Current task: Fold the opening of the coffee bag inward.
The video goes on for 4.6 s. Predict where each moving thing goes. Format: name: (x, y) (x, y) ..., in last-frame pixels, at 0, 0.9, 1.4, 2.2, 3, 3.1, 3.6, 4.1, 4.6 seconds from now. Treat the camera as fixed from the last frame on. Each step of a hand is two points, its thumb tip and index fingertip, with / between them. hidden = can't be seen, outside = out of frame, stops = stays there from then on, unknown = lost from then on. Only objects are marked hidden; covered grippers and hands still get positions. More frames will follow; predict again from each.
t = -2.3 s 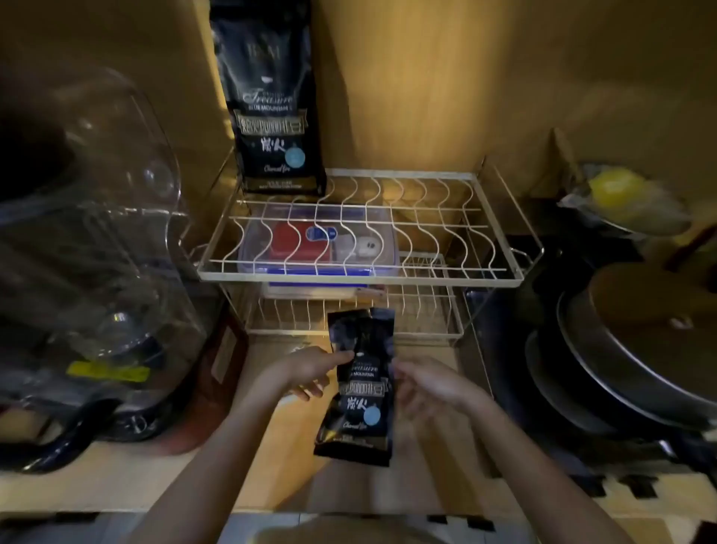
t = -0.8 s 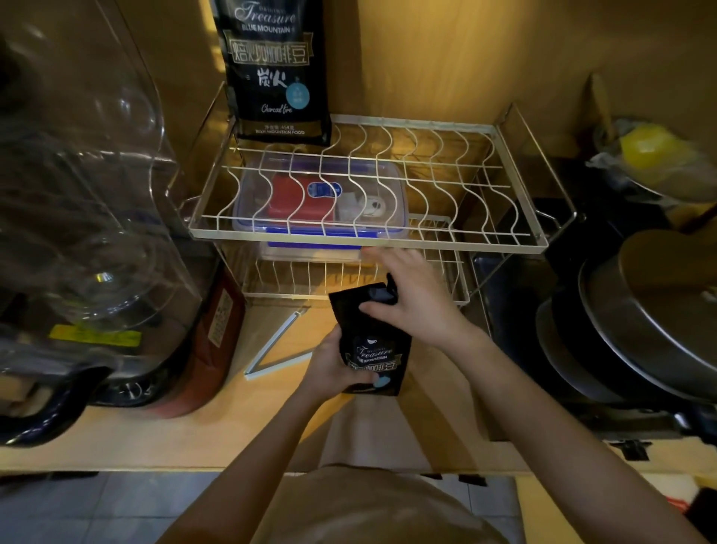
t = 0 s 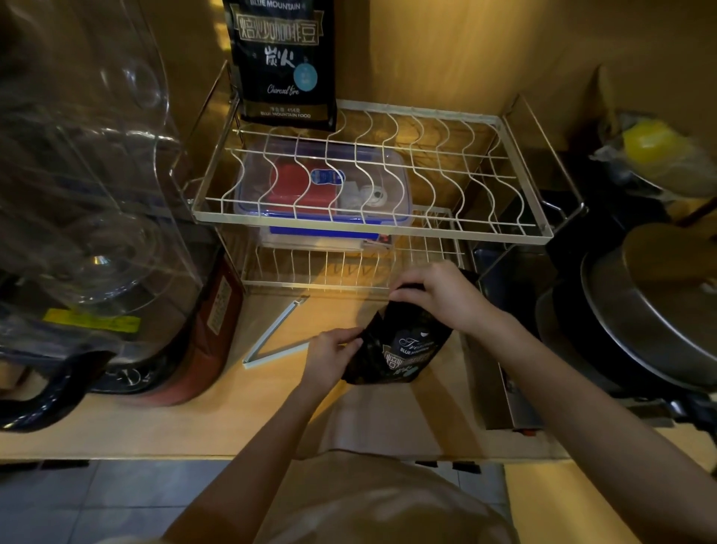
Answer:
opened black coffee bag: (401, 340) (393, 335) (387, 323) (387, 329) (383, 338) (384, 336) (384, 335) (376, 334) (383, 324)
left hand: (358, 340)/(361, 328) (342, 332)/(345, 324) (353, 346)/(350, 347) (365, 348)/(362, 333) (381, 361)/(366, 316) (377, 359)/(366, 317) (365, 354)/(366, 338) (363, 340)/(361, 331) (373, 311)/(375, 294)
right hand: (392, 295)/(385, 293) (383, 292)/(377, 287) (377, 289)/(370, 286) (379, 296)/(375, 294) (356, 314)/(344, 300) (360, 311)/(351, 299) (350, 305)/(349, 302) (342, 296)/(344, 297) (443, 287)/(444, 268)

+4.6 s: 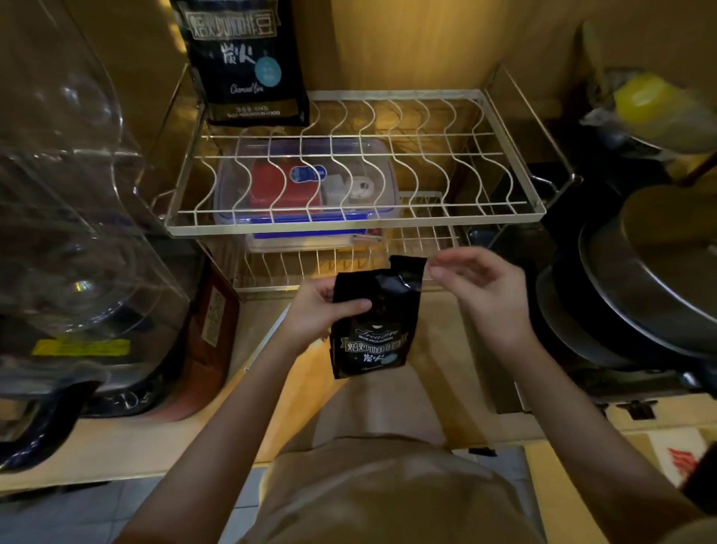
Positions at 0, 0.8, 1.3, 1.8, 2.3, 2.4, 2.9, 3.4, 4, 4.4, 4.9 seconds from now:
opened black coffee bag: (376, 321) (383, 331) (360, 338) (369, 340) (363, 340) (360, 342) (350, 356) (354, 356) (365, 349) stops
left hand: (366, 307)/(367, 290) (446, 286)/(457, 243) (388, 305)/(385, 302) (394, 307)/(397, 302) (381, 305)/(389, 298) (377, 300)/(386, 294) (368, 312)/(380, 309) (378, 318)/(386, 314) (381, 311)/(386, 309) (392, 303)/(389, 311) (407, 299)/(402, 304)
right hand: (433, 277)/(432, 257) (393, 350)/(398, 345) (385, 362)/(390, 353) (385, 372)/(390, 371) (392, 335)/(381, 319) (390, 339)/(382, 332) (374, 359)/(374, 342) (378, 354)/(383, 350) (396, 342)/(388, 341) (402, 344)/(389, 341) (398, 374)/(379, 319)

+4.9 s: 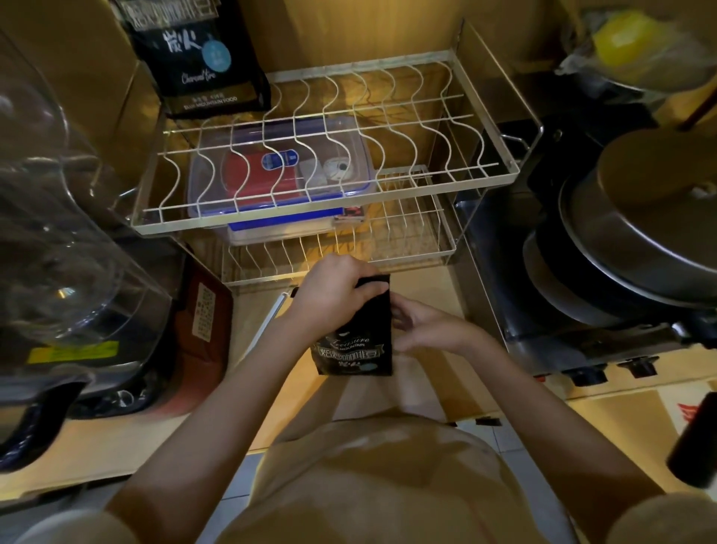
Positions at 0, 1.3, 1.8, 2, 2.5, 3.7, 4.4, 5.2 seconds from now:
opened black coffee bag: (355, 331) (351, 307) (349, 308) (348, 310) (351, 311) (347, 315) (351, 320) (352, 328)
left hand: (385, 277)/(382, 282) (327, 316)/(322, 297) (319, 301)/(320, 301) (338, 313)/(328, 282) (348, 306)/(341, 284) (320, 270)/(293, 226) (340, 298)/(331, 264) (329, 300)/(333, 290)
right hand: (388, 352)/(366, 300) (372, 303)/(368, 295) (370, 304)/(366, 297) (359, 322)/(358, 281) (361, 303)/(356, 285) (370, 280)/(373, 246) (369, 299)/(364, 270) (370, 298)/(366, 282)

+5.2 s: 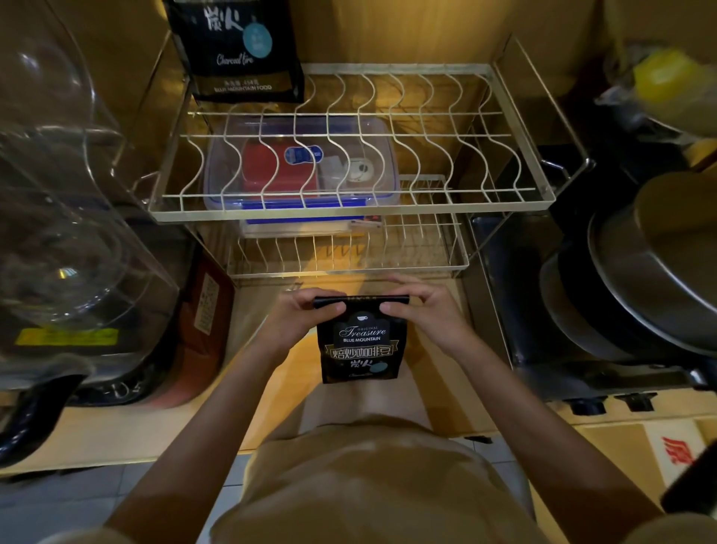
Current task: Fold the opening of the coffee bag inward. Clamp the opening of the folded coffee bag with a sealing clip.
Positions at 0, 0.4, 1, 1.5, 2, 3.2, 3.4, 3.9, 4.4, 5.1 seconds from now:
light blue sealing clip: (294, 287) (286, 306) (277, 328) (282, 316) (300, 297) (358, 300) (363, 299) (361, 317) (362, 311) (372, 304)
left hand: (342, 307)/(345, 296) (338, 304)/(343, 298) (252, 350)/(245, 349) (254, 326)/(254, 325) (257, 323)/(257, 304) (315, 293)/(320, 292) (321, 288)/(326, 284) (334, 312)/(335, 290) (336, 310)/(334, 294) (334, 311)/(333, 299)
right hand: (383, 309)/(380, 292) (384, 304)/(380, 295) (383, 300)/(378, 290) (386, 304)/(382, 297) (386, 309)/(386, 304) (386, 305)/(382, 296) (386, 304)/(385, 294) (386, 305)/(385, 298) (381, 303)/(383, 292) (404, 314)/(403, 292)

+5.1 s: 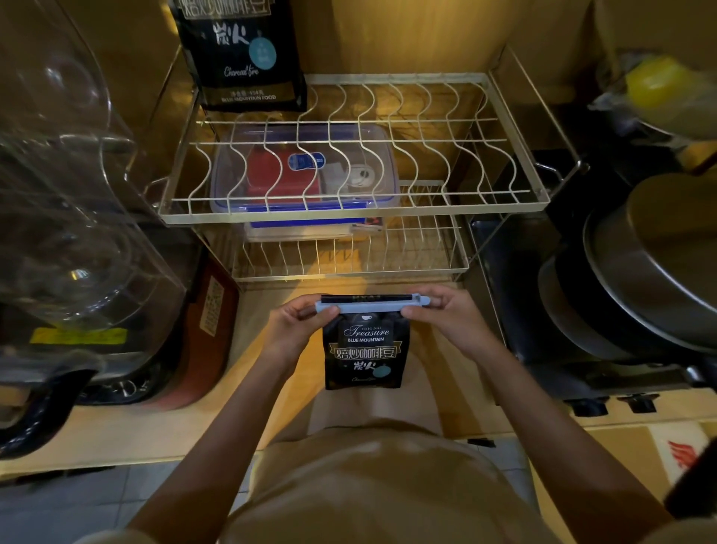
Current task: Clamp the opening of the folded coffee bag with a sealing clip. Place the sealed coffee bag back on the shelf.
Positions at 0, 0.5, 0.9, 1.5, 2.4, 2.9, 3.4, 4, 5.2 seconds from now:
opened black coffee bag: (366, 343) (367, 348) (370, 350) (369, 352) (367, 356) (370, 353) (360, 348) (361, 340) outside
light blue sealing clip: (372, 304) (389, 306) (386, 305) (383, 310) (379, 312) (379, 309) (364, 315) (364, 296) outside
left hand: (336, 313)/(335, 301) (394, 308)/(397, 296) (393, 302)/(396, 293) (392, 310)/(396, 301) (389, 314)/(387, 308) (388, 312)/(387, 298) (341, 378)/(328, 315) (346, 379)/(342, 324) outside
right hand: (404, 315)/(403, 293) (407, 317)/(406, 300) (409, 310)/(422, 318) (414, 316)/(424, 328) (408, 320)/(416, 321) (404, 314)/(408, 308) (396, 328)/(396, 308) (383, 372)/(381, 330) outside

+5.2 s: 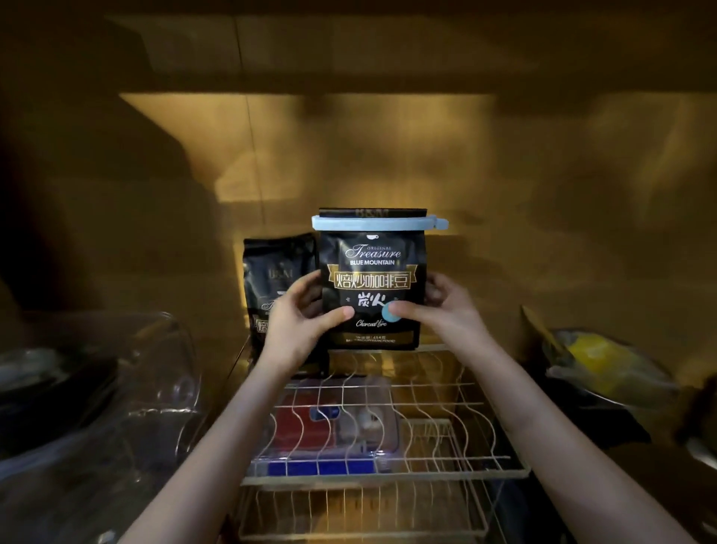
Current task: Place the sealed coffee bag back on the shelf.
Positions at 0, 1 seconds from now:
opened black coffee bag: (372, 280) (366, 319)
light blue sealing clip: (379, 223) (369, 276)
left hand: (352, 315)/(320, 269) (358, 341)/(342, 305)
right hand: (391, 309)/(405, 272) (378, 334)/(380, 321)

